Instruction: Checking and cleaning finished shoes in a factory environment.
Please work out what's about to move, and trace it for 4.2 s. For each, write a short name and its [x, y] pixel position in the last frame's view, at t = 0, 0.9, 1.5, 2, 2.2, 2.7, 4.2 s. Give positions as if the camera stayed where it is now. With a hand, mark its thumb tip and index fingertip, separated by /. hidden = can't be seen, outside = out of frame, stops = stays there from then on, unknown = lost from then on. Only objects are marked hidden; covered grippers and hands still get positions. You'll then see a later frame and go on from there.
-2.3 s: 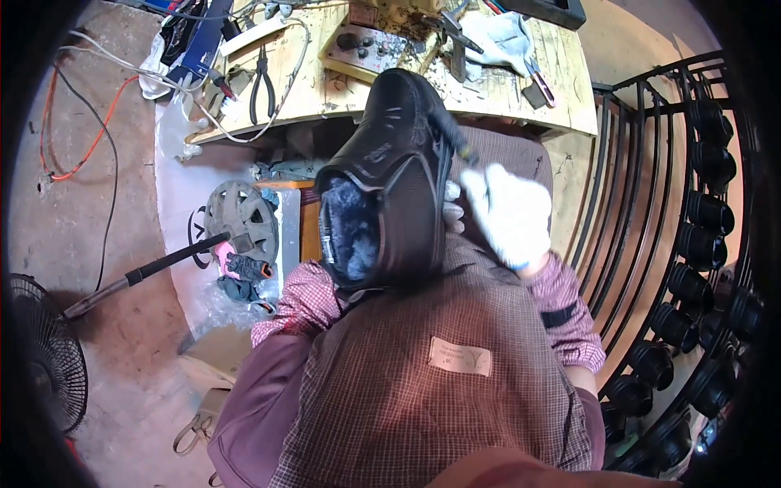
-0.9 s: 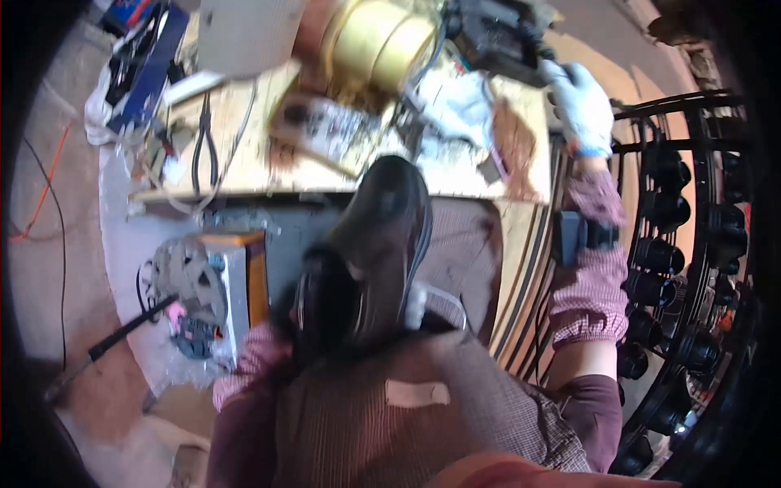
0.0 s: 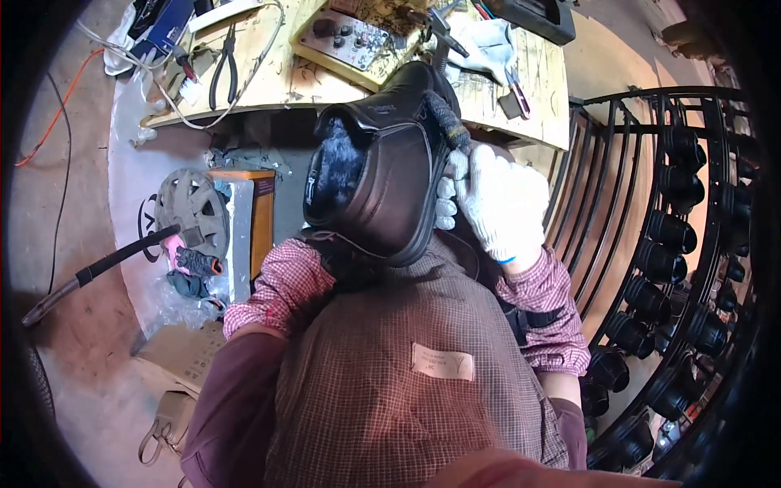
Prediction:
black leather ankle boot: [381, 165] [361, 171] [259, 28] [271, 14] [271, 25] [263, 6] [730, 262]
small dark-handled brush: [450, 126] [499, 75] [515, 75] stops
left hand: [418, 152]/[462, 177] [422, 118]/[478, 159] [213, 23]/[217, 50] outside/[194, 43] [238, 29]/[216, 61] outside/[195, 39] [476, 141]/[477, 134]
right hand: [460, 179]/[482, 183] [496, 106]/[517, 112] [522, 147]/[542, 111] [434, 105]/[415, 55] [317, 113]/[280, 87] [452, 185]/[446, 144] [730, 262]/[743, 263]

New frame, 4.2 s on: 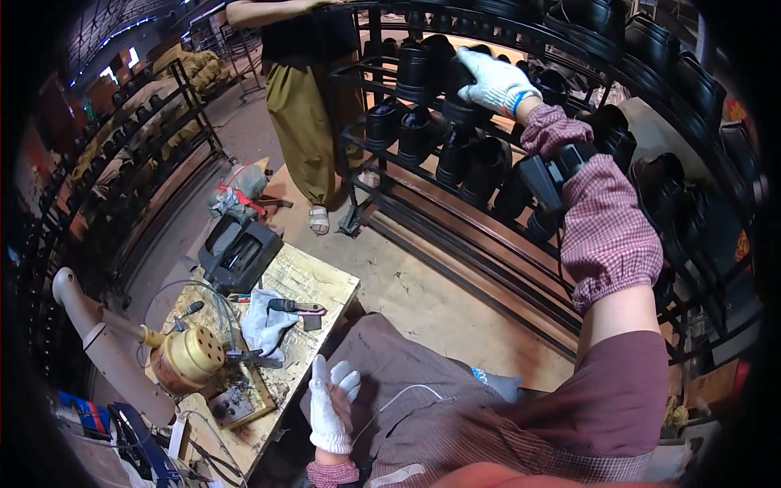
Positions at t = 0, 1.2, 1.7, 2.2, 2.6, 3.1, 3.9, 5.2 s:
black leather ankle boot: hidden [213, 434] [198, 445] [177, 422] [192, 440] [180, 434] [221, 466] [279, 466]
left hand: [310, 379]/[320, 359] [196, 468]/[201, 432] [177, 465]/[186, 440] [150, 427]/[164, 446] [183, 451]/[190, 464] [154, 437]/[171, 464] [198, 484]/[210, 484] [279, 462]/[293, 441]
right hand: [461, 88]/[464, 59] [371, 390]/[338, 372] [377, 373]/[351, 357] [330, 387]/[297, 374] [244, 449]/[217, 456] [357, 408]/[343, 407] [377, 408]/[358, 414] [353, 402]/[334, 396]

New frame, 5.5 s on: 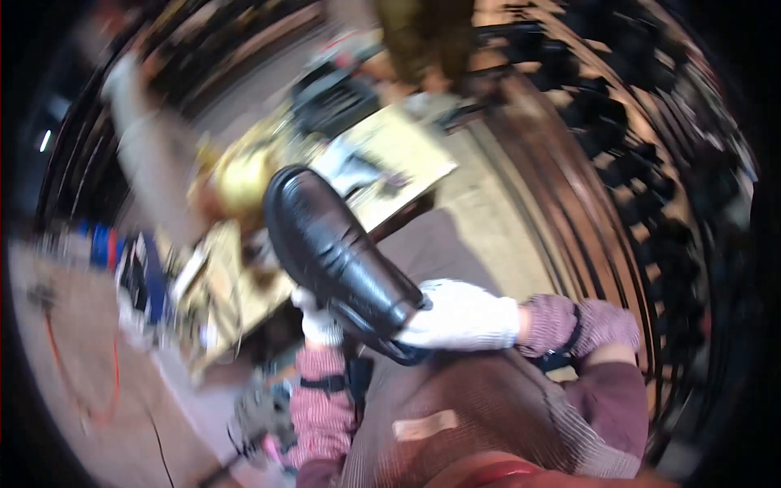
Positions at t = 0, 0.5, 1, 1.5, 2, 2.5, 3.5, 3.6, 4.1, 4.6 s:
black leather ankle boot: [345, 262] [697, 140] [708, 141] stops
black leather ankle boot: hidden hidden [716, 198] [497, 255] [241, 275] [236, 272] [195, 254] [195, 253] [214, 297] [277, 314]
left hand: [287, 297]/[337, 246] [402, 236]/[416, 201] [364, 247]/[386, 215] [369, 292]/[385, 254] [206, 308]/[227, 257] [212, 297]/[234, 251] [169, 255]/[166, 292] [168, 253]/[165, 293] [187, 318]/[193, 313] [251, 325]/[269, 292]
right hand: [419, 342]/[404, 330] [681, 150]/[698, 146] [724, 138]/[739, 132] [501, 317]/[534, 270] [333, 321]/[301, 301] [302, 319]/[274, 303] [356, 263]/[339, 234] [338, 270]/[317, 244] [365, 312]/[352, 309] [425, 305]/[412, 289]

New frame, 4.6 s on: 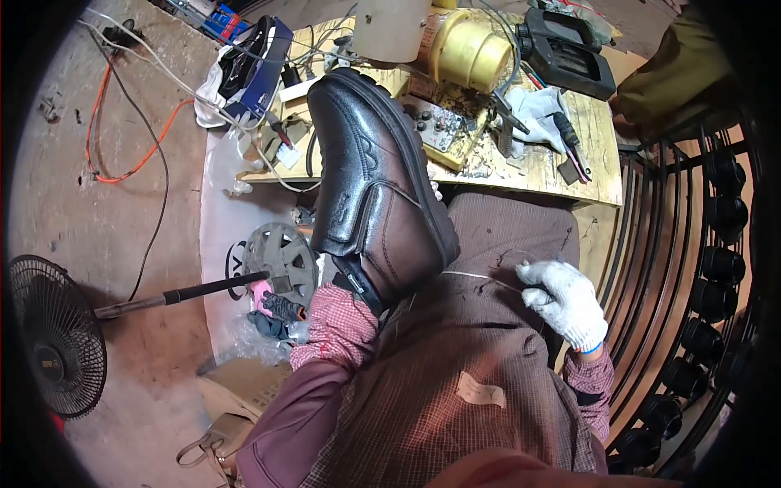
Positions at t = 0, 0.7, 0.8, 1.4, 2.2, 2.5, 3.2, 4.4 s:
black leather ankle boot: [378, 189] [507, 307] [516, 316] [652, 468] hidden hidden hidden hidden
black leather ankle boot: hidden hidden hidden hidden hidden [486, 241] [369, 116] [343, 82]
right hand: [526, 297]/[527, 274] [509, 286]/[519, 249] [506, 287]/[516, 249] outside [672, 429]/[674, 447] [525, 367]/[555, 325] [554, 294]/[572, 265] [561, 266]/[565, 234]

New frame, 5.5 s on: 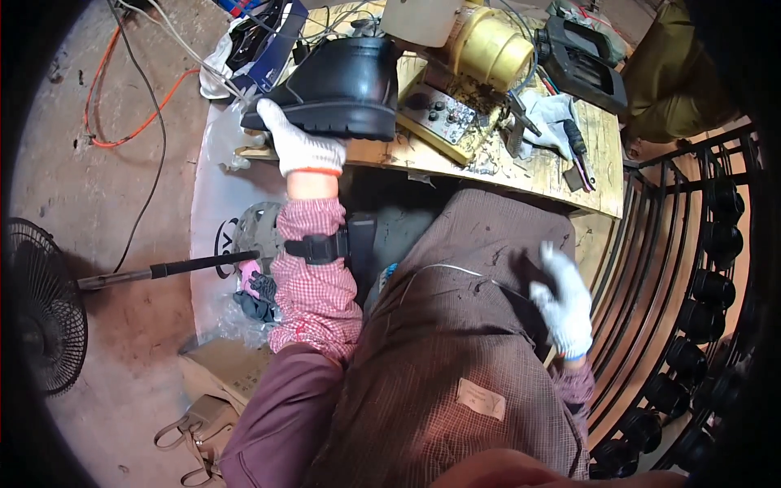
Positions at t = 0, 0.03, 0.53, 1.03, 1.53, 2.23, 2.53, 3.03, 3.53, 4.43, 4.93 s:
black leather ankle boot: [332, 88] [331, 96] [388, 191] [374, 116] [401, 224] [425, 221] [645, 411] hidden hidden hidden hidden
black leather ankle boot: hidden hidden hidden hidden hidden hidden hidden hidden [603, 471] [402, 104] [384, 111]
left hand: [254, 105]/[296, 84] [256, 112]/[298, 89] [335, 181]/[384, 165] [345, 151]/[371, 144] [372, 224]/[397, 213] [367, 195]/[397, 185] [571, 215]/[607, 277] [595, 244]/[596, 253] [562, 268]/[575, 260] [336, 101]/[390, 84] [369, 101]/[417, 81]
right hand: [527, 287]/[545, 252] [524, 278]/[546, 234] [438, 328]/[426, 272] [534, 294]/[549, 265] [485, 169]/[470, 103] [484, 354]/[454, 343] [565, 464]/[604, 446] unknown

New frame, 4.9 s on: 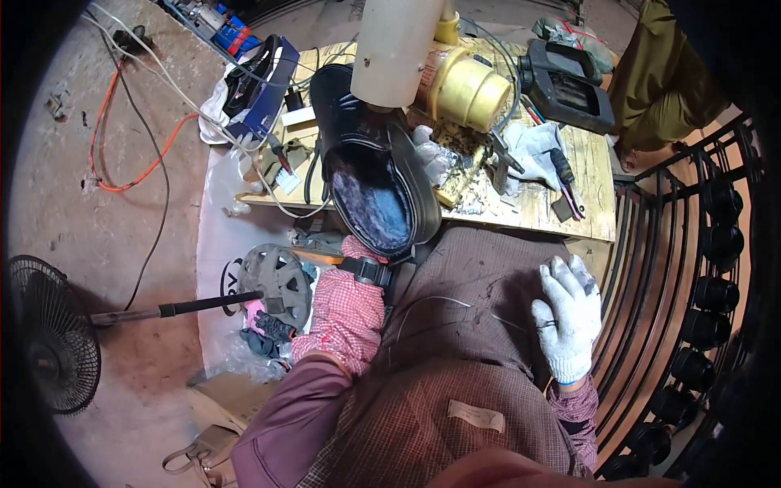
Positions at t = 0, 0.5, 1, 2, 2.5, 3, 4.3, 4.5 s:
black leather ankle boot: [372, 161] [363, 144] [379, 163] [349, 156] [339, 124] [326, 179] [349, 208] [349, 176]
left hand: [357, 152]/[403, 129] [335, 148]/[378, 125] [325, 159]/[349, 148] [329, 144]/[289, 163] [326, 107]/[279, 137] [294, 182]/[283, 183] [360, 161]/[378, 161] [323, 164]/[353, 146]
right hand: [536, 302]/[547, 271] [526, 315]/[536, 287] [524, 311]/[530, 284] [463, 299]/[462, 294] [502, 258]/[496, 221] [485, 349]/[473, 346] [464, 368]/[454, 346] [539, 325]/[540, 303]

